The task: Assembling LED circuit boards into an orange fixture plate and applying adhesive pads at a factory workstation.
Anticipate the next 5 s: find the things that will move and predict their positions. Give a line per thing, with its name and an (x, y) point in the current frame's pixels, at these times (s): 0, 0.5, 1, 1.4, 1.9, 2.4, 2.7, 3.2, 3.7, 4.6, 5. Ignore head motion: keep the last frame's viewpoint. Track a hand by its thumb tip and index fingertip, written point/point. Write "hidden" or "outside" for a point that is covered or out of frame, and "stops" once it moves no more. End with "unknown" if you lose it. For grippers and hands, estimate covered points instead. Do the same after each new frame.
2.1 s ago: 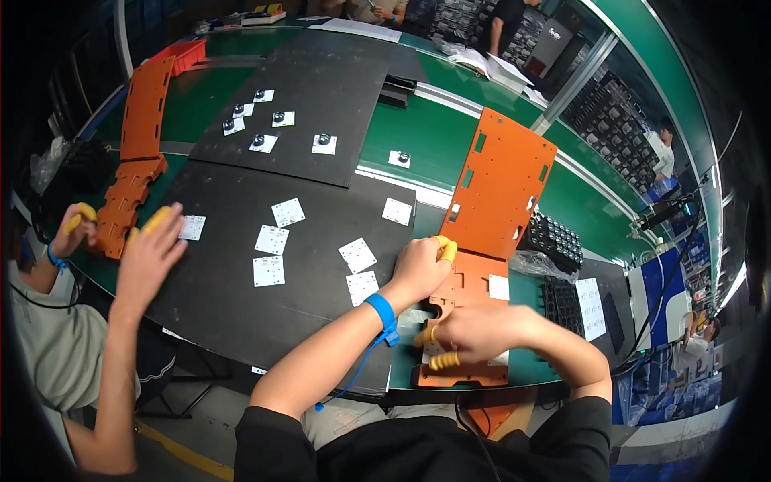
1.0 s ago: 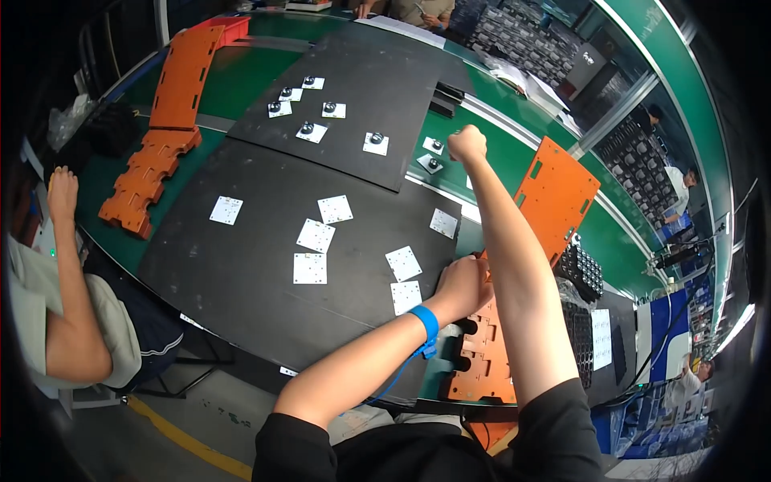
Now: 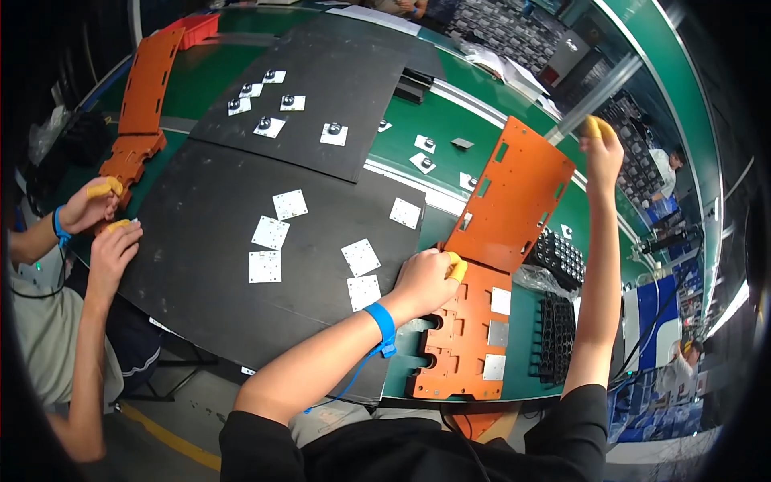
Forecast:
square LED board with black lens: (500, 301) (500, 301) (500, 301) (500, 301) (503, 296) (380, 106) (361, 85) stops
square LED board with black lens: (498, 334) (498, 334) (498, 334) (498, 334) (498, 334) (498, 334) (498, 334) (498, 334) (522, 320) (350, 146) (349, 146)
right hand: (585, 127)/(581, 121) (528, 186)/(522, 184) (563, 261)/(560, 253) (549, 247)/(550, 257) (511, 292)/(515, 310) (380, 117)/(387, 113) (361, 129)/(361, 123) (522, 313)/(532, 328) (528, 322)/(535, 336) (385, 170)/(389, 165) (353, 145)/(357, 131)

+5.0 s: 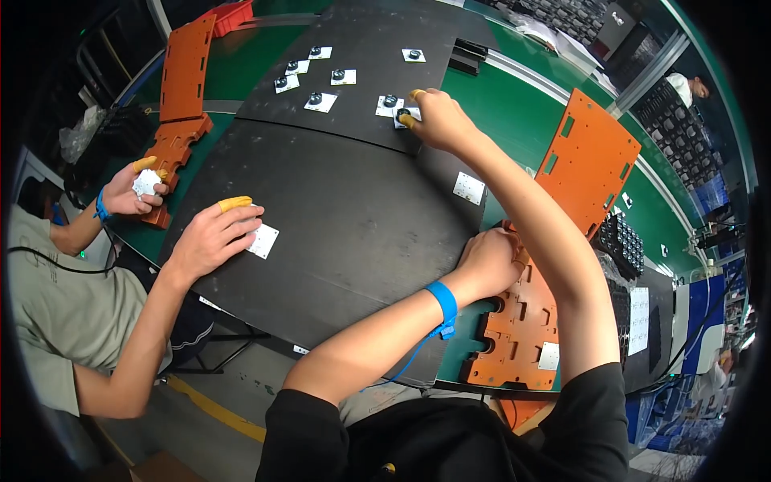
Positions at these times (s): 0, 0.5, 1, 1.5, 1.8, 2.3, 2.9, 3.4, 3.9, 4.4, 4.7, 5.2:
square LED board with black lens: (406, 118) (411, 87) stops
square LED board with black lens: (549, 355) (549, 355) (549, 355) (557, 356) (511, 253) (383, 67) (375, 70) stops
orange hinged fixture lid: (585, 163) (585, 163) (585, 163) (585, 163) (585, 163) (585, 163) (585, 163) (585, 163) (583, 181) (576, 282) (546, 319) (591, 192)
left hand: (516, 258)/(513, 256) (518, 264)/(514, 261) (524, 253)/(521, 251) (520, 256)/(521, 250) (521, 257)/(518, 257) (538, 262)/(535, 252) (520, 253)/(518, 254) (501, 245)/(506, 241) (547, 152)/(529, 112) (516, 265)/(534, 249) (477, 320)/(510, 317) (557, 159)/(560, 140)
right hand: (410, 116)/(413, 103) (425, 91)/(426, 82) (587, 290)/(589, 288) (566, 357)/(570, 363) (525, 266)/(528, 255) (391, 65)/(400, 68) (544, 251)/(543, 239) (554, 345)/(554, 338) (550, 327)/(549, 325) (587, 332)/(576, 328) (590, 333)/(578, 328) (567, 328)/(563, 321)

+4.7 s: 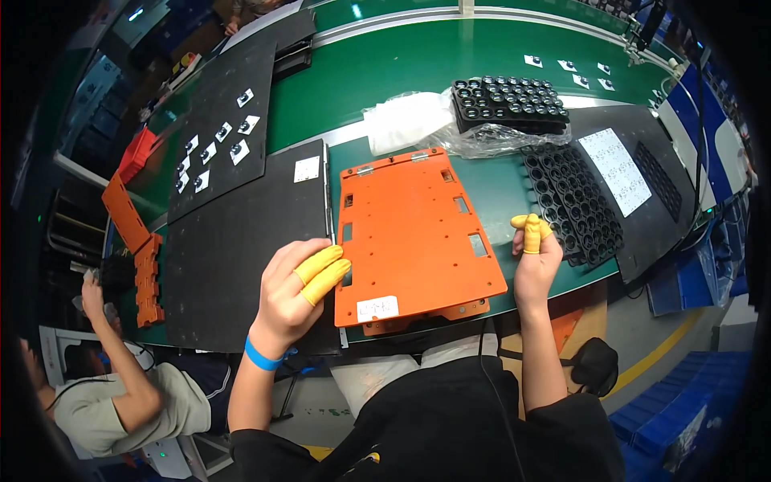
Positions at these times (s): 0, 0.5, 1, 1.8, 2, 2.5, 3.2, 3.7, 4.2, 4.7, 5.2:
orange hinged fixture lid: (412, 239) (375, 90) (370, 97) stops
white square LED board: (306, 169) (306, 169) (306, 169) (346, 301) (381, 330) (335, 295) (351, 258) (357, 263) (359, 283) (336, 280) (345, 212)
small round black lens: hidden hidden hidden hidden hidden (367, 293) (362, 272) (368, 267) (372, 295) (351, 287) hidden
left hand: (325, 277)/(343, 261) (297, 105)/(297, 87) (301, 158)/(301, 148) (323, 308)/(322, 297) (367, 355)/(361, 339) (337, 320)/(303, 303) (354, 294)/(338, 278) (355, 293)/(343, 272) (352, 310)/(369, 301) (335, 288)/(339, 273) (336, 216)/(315, 187)
right hand: (528, 221)/(512, 222) (494, 230)/(488, 224) (475, 241)/(474, 231) (494, 101)/(506, 90) (501, 101)/(508, 95) (380, 307)/(361, 289) (373, 290)/(374, 266) (377, 284)/(375, 256) (375, 298)/(370, 281) (368, 285)/(352, 258) (406, 159)/(405, 151)

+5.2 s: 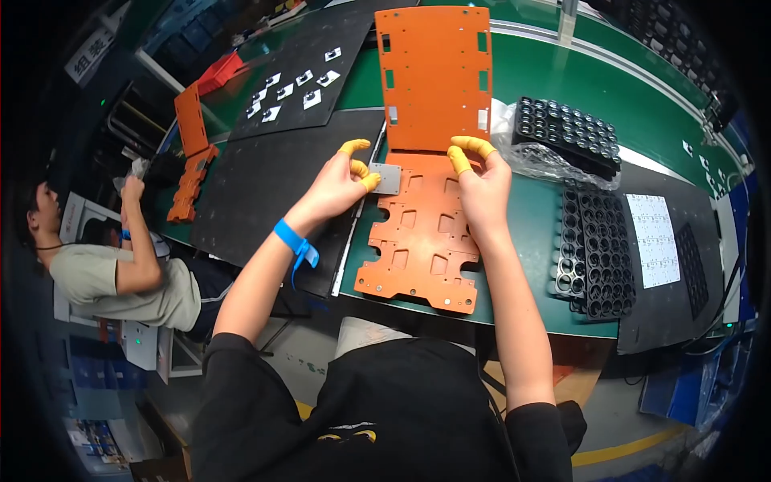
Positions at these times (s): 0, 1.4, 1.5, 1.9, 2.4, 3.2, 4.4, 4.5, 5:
left hand: (376, 180)/(367, 149) (386, 178)/(383, 158) (387, 177)/(384, 157) (382, 186)/(373, 155) (309, 296)/(296, 266) (282, 285)/(275, 282) (287, 293)/(282, 285) (287, 294)/(282, 286) (292, 298)/(298, 293)
right hand: (452, 149)/(454, 142) (440, 159)/(440, 153) (437, 162)/(438, 155) (445, 158)/(444, 151) (457, 163)/(455, 156) (331, 287)/(332, 265) (353, 299)/(345, 276) (354, 298)/(345, 276) (347, 295)/(342, 282)

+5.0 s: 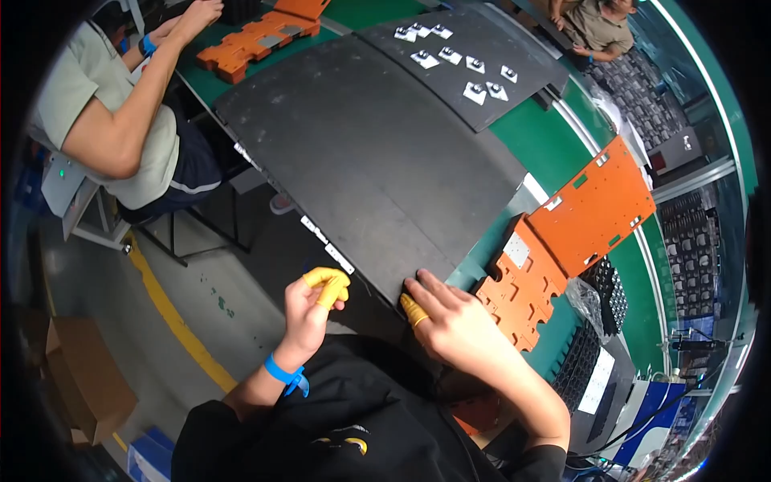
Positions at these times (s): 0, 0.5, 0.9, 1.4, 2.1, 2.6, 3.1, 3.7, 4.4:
large black foam sheet: (373, 154) (373, 154) (373, 154) (373, 154) (370, 163) (363, 160) (375, 145) (430, 114) (616, 97)
left hand: (337, 282)/(346, 279) (367, 301)/(372, 293) (367, 306)/(377, 297) (357, 309)/(381, 296) (368, 268)/(375, 268) (343, 267)/(353, 263) (362, 261)/(350, 282) (335, 252)/(357, 207) (498, 334)/(523, 298)
right hand: (424, 324)/(427, 309) (429, 335)/(435, 329) (426, 326)/(429, 317) (433, 327)/(430, 300) (422, 338)/(413, 312) (460, 271)/(457, 238) (498, 256)/(490, 218) (606, 268)/(638, 234) (630, 268)/(635, 242)

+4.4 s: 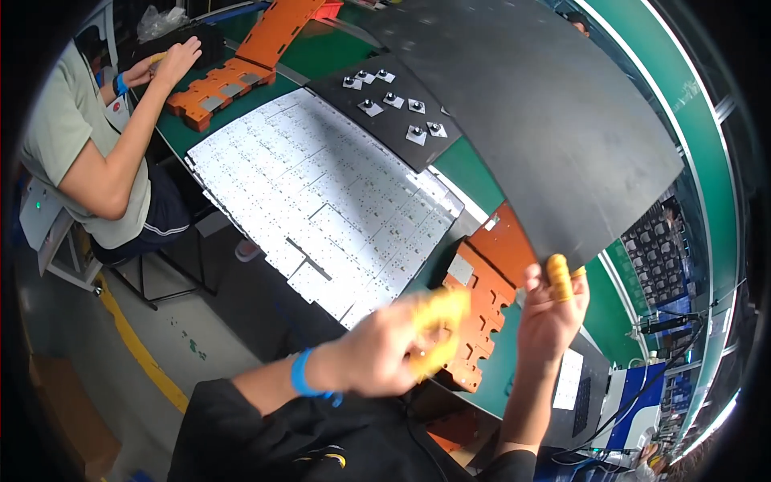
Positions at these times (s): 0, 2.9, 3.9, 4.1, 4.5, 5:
white square LED board: hidden (353, 324) (353, 324) (353, 319) (334, 335) (374, 384)
left hand: (446, 340)/(462, 307) (355, 363)/(354, 356) (342, 348)/(346, 364) (339, 337)/(344, 352) (322, 346)/(328, 357) (363, 397)/(362, 388)
right hand: (561, 268)/(563, 246) (685, 401)/(677, 408) (487, 297)/(478, 287) (484, 297)/(475, 287) (483, 288)/(472, 278) (558, 306)/(569, 302)

